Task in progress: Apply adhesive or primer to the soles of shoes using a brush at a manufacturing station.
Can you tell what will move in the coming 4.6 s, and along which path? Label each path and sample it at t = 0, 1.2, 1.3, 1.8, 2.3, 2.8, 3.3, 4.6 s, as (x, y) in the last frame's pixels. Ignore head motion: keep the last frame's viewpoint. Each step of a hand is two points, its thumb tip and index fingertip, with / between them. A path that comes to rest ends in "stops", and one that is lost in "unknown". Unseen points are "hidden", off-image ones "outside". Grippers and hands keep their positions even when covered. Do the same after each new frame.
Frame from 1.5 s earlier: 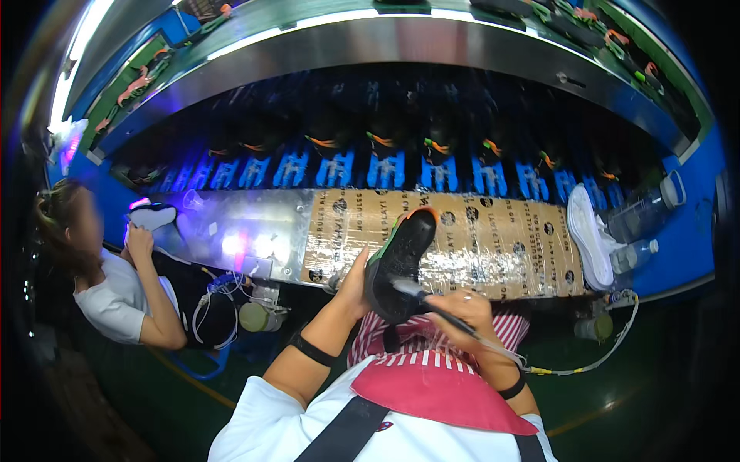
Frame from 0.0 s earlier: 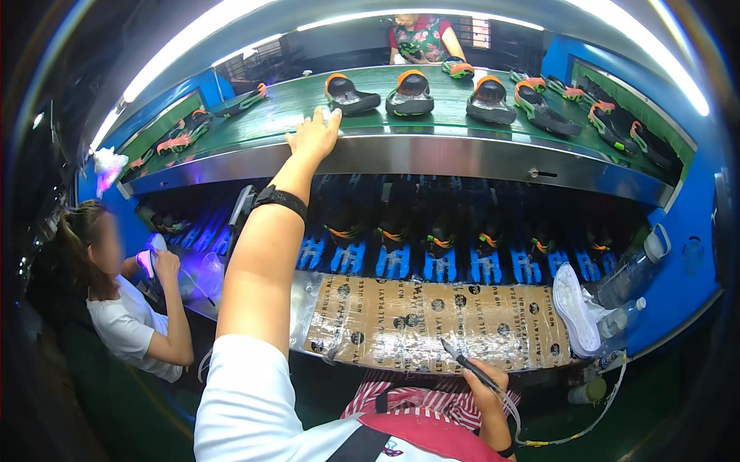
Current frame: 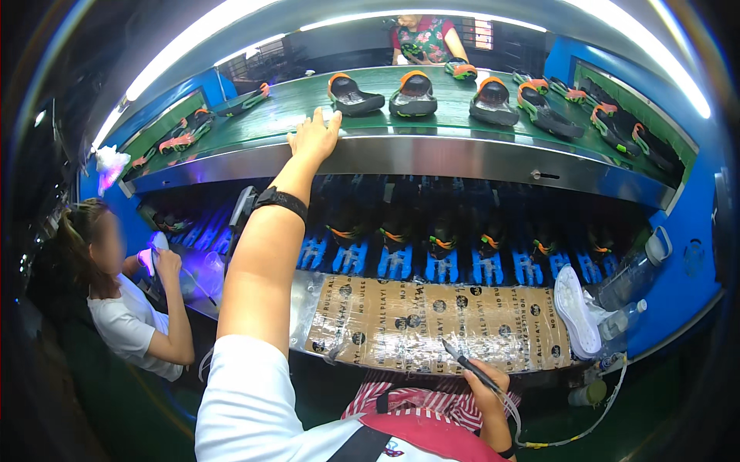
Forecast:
black glue brush with feed tube: (469, 365) (452, 343) (453, 343) (455, 343) (419, 321) (466, 359) (482, 350) (428, 350)
black sole with orange and green trim: (187, 136) (187, 136) (189, 135) (187, 131) (200, 130) (195, 149) (363, 310) (412, 353)
left hand: (337, 118)/(316, 112) (190, 146)/(180, 135) (187, 144)/(182, 134) (194, 141)/(191, 143) (231, 140)/(233, 140) (232, 177)/(238, 175) (364, 356)/(366, 342) (391, 354)/(418, 359)
right hand: (466, 373)/(471, 362) (446, 350)/(453, 343) (446, 348)/(455, 340) (449, 347)/(455, 339) (417, 329)/(422, 319) (461, 367)/(468, 356) (479, 359)/(486, 347) (425, 355)/(429, 344)

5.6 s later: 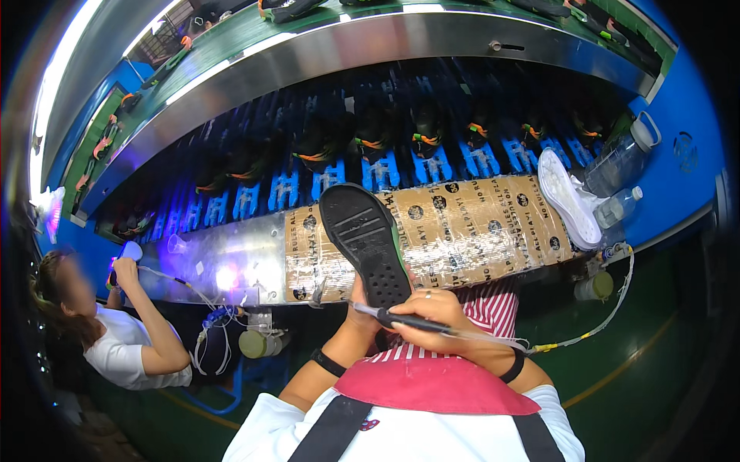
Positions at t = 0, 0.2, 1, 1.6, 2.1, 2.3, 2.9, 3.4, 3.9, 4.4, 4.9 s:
black glue brush with feed tube: (400, 319) (411, 300) (405, 330) (397, 332) (395, 340) (395, 331) (425, 286) (420, 256) (423, 257) (421, 258) (404, 287)
black sole with orange and green trim: (368, 248) (365, 250) (360, 245) (409, 269) (405, 286) (399, 273) (360, 267) (383, 268) (391, 270) (403, 268) (383, 255)
left hand: (359, 265)/(397, 259) (351, 265)/(393, 255) (331, 259)/(376, 249) (376, 265)/(392, 271) (384, 275)/(394, 278) (372, 262)/(388, 272) (334, 271)/(372, 263) (353, 276)/(396, 268) (361, 281)/(400, 274) (366, 277)/(407, 272) (349, 270)/(395, 260)
right hand: (403, 318)/(401, 305) (407, 308)/(407, 295) (403, 336)/(395, 322) (399, 335)/(390, 324) (395, 341)/(385, 330) (394, 337)/(388, 325) (429, 295)/(429, 279) (415, 262)/(417, 249) (411, 260)/(415, 247) (415, 260)/(419, 248) (400, 289)/(399, 273)

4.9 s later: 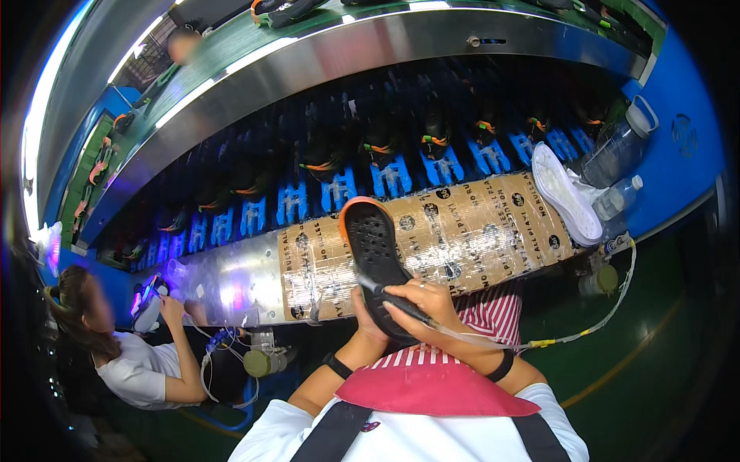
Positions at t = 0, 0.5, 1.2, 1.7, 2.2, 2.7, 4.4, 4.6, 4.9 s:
black glue brush with feed tube: (399, 303) (389, 323) (393, 337) (393, 336) (392, 351) (385, 339) (429, 280) (418, 295) (421, 299)
black sole with orange and green trim: (379, 268) (347, 253) (327, 256) (396, 269) (402, 294) (389, 302) (374, 302) (369, 299) (362, 296)
left hand: (346, 286)/(392, 273) (320, 282)/(370, 255) (297, 275)/(351, 248) (347, 263)/(377, 261) (378, 270)/(391, 280) (381, 274)/(390, 285) (352, 285)/(372, 292) (345, 285)/(365, 290) (339, 284)/(358, 289)
right hand: (394, 305)/(392, 290) (389, 327)/(385, 312) (394, 342)/(385, 327) (394, 343)/(385, 331) (393, 355)/(382, 345) (393, 351)/(381, 343) (422, 291)/(421, 279) (418, 301)/(414, 288) (416, 309)/(413, 296)

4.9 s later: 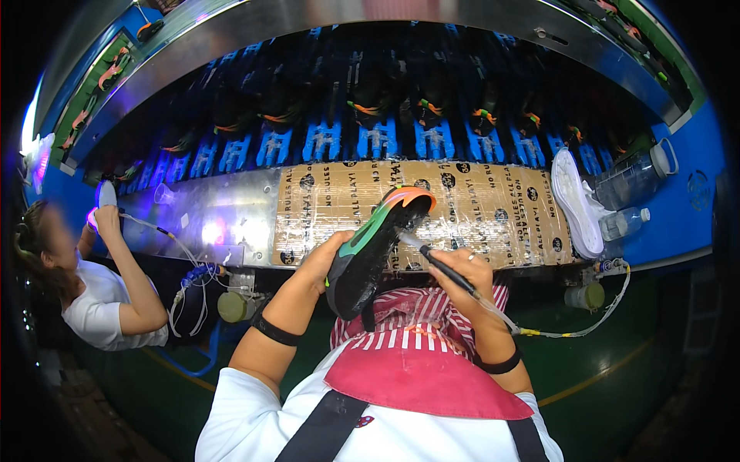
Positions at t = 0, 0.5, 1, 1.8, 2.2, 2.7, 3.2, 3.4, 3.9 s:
black glue brush with feed tube: (439, 263) (446, 262) (461, 255) (485, 250) (482, 217) (472, 178) (470, 183) (471, 184) (475, 192)
black sole with orange and green trim: (372, 249) (343, 228) (276, 187) outside stops
left hand: (349, 233)/(367, 242) (305, 224)/(321, 215) (217, 229)/(213, 194) (231, 1)/outside (212, 1)/outside outside (198, 2)/outside (199, 2)/outside (193, 3)/outside
right hand: (432, 273)/(433, 259) (445, 273)/(447, 257) (458, 262)/(461, 247) (501, 253)/(491, 245) (502, 217)/(486, 215) (491, 180)/(479, 184) (492, 186)/(472, 180) (493, 187)/(473, 180) (502, 189)/(478, 194)

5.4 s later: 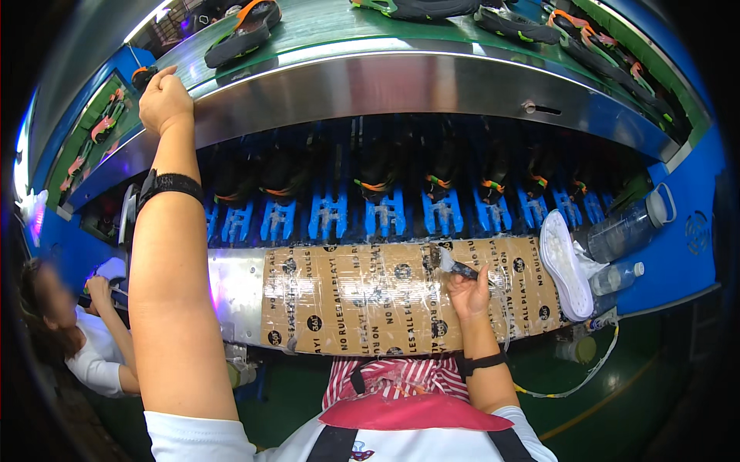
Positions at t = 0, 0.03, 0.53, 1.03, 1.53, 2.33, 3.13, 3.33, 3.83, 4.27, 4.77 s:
black glue brush with feed tube: (461, 269) (462, 269) (455, 266) (442, 267) (436, 268) (421, 329) (420, 301) (376, 375) (395, 339) (419, 292) (398, 326)
black shoe upper with white bottom: (373, 170) (373, 170) (373, 170) (379, 161) (360, 180) (350, 311) (341, 316) (330, 304) (328, 311) stops
left hand: (165, 81)/(173, 68) (165, 82)/(173, 69) (241, 150)/(239, 123) (397, 159)/(373, 125) (360, 165)/(347, 156) (327, 318)/(355, 296) (315, 322)/(339, 315) (304, 314)/(335, 308) (302, 319)/(330, 307) (302, 322)/(327, 312) (304, 319)/(332, 308)
right hand: (489, 264)/(465, 268) (488, 264)/(465, 268) (475, 262)/(460, 263) (459, 268)/(449, 265) (454, 268)/(443, 261) (417, 335)/(413, 326) (409, 310)/(408, 302) (370, 371)/(365, 366) (385, 342)/(382, 336) (412, 288)/(408, 284) (388, 326)/(381, 322)

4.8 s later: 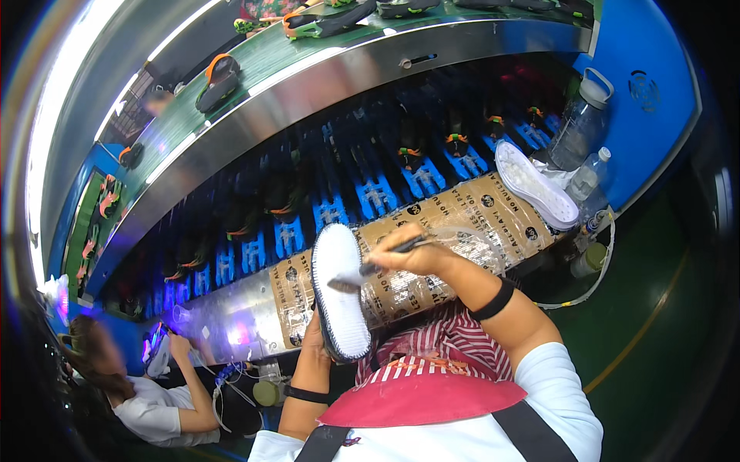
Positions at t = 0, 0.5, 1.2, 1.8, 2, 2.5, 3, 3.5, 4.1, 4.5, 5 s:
black glue brush with feed tube: (382, 261) (380, 279) (376, 287) (379, 238) (365, 309) (372, 300) (381, 243) (386, 247) (408, 255) (403, 279) (386, 298)
left hand: (317, 298)/(341, 287) (302, 301)/(328, 290) (320, 309)/(343, 299) (326, 308)/(346, 299) (317, 308)/(340, 299) (317, 308)/(338, 299) unknown
right hand: (372, 262)/(368, 263) (381, 291)/(369, 278) (377, 292)/(369, 277) (374, 251)/(367, 240) (362, 315)/(351, 300) (366, 311)/(355, 302) (374, 258)/(368, 246) (384, 254)/(376, 248) (430, 245)/(413, 245) (418, 284)/(403, 273) (392, 310)/(379, 301)

